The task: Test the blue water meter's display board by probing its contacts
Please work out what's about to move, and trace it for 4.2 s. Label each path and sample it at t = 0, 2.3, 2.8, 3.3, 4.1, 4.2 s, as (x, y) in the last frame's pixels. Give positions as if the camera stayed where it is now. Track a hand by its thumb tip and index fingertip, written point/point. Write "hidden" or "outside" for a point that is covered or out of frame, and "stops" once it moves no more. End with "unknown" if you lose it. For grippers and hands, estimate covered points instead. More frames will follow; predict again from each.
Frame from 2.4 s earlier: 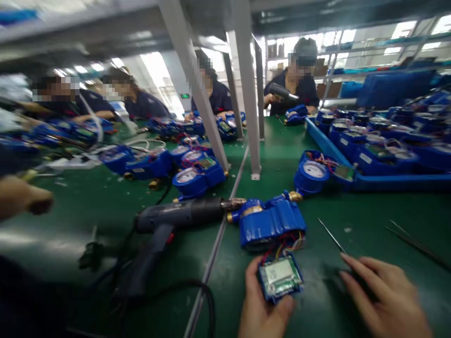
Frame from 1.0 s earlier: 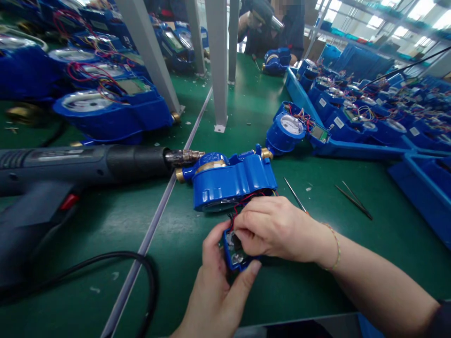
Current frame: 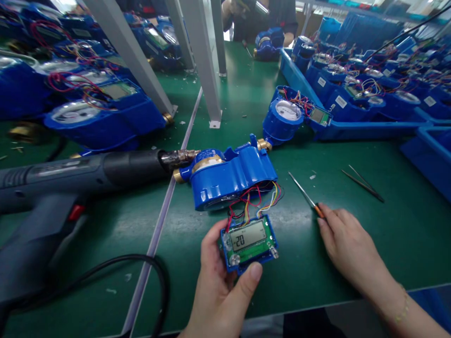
LCD display board in blue housing: (249, 243) (238, 241) (242, 236) (246, 238) (241, 236) (241, 236)
orange-handled screwdriver: (314, 206) hidden hidden (278, 297) (270, 296) (270, 296)
left hand: (254, 257)/(227, 226) (248, 254)/(213, 230) (256, 251)/(220, 226) (257, 256)/(225, 226) (252, 251)/(221, 224) (253, 252)/(221, 223)

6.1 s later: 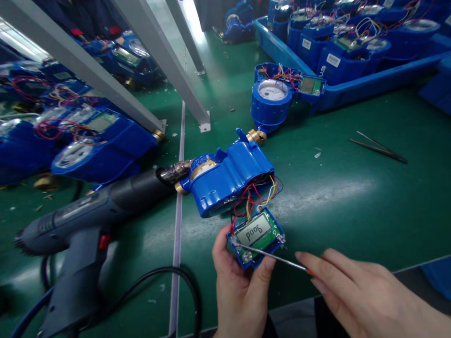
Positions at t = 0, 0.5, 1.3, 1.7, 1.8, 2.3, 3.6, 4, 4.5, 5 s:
orange-handled screwdriver: (298, 267) (295, 266) (294, 266) (305, 265) (306, 265) (294, 270) (286, 268) (285, 268) (306, 247) (302, 265)
right hand: (329, 285)/(301, 262) (350, 289)/(301, 263) (355, 296)/(302, 266) (372, 290)/(313, 262) (370, 287)/(311, 261) (339, 295)/(301, 266) (320, 299)/(293, 264) (314, 298)/(290, 264) (335, 286)/(310, 253) (338, 296)/(311, 263)

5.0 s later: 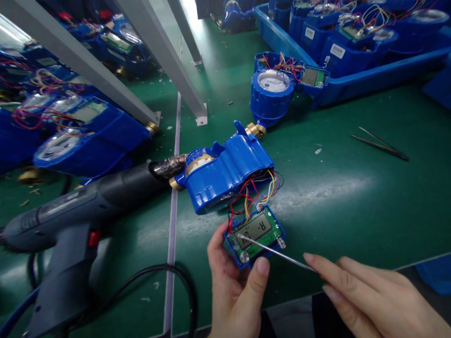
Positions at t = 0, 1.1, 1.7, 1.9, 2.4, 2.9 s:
orange-handled screwdriver: (301, 265) (293, 254) (300, 261) (298, 256) (297, 253) (294, 253)
right hand: (338, 297)/(311, 263) (340, 282)/(301, 252) (342, 287)/(306, 260) (340, 282)/(305, 257) (339, 278)/(304, 252) (339, 278)/(303, 252)

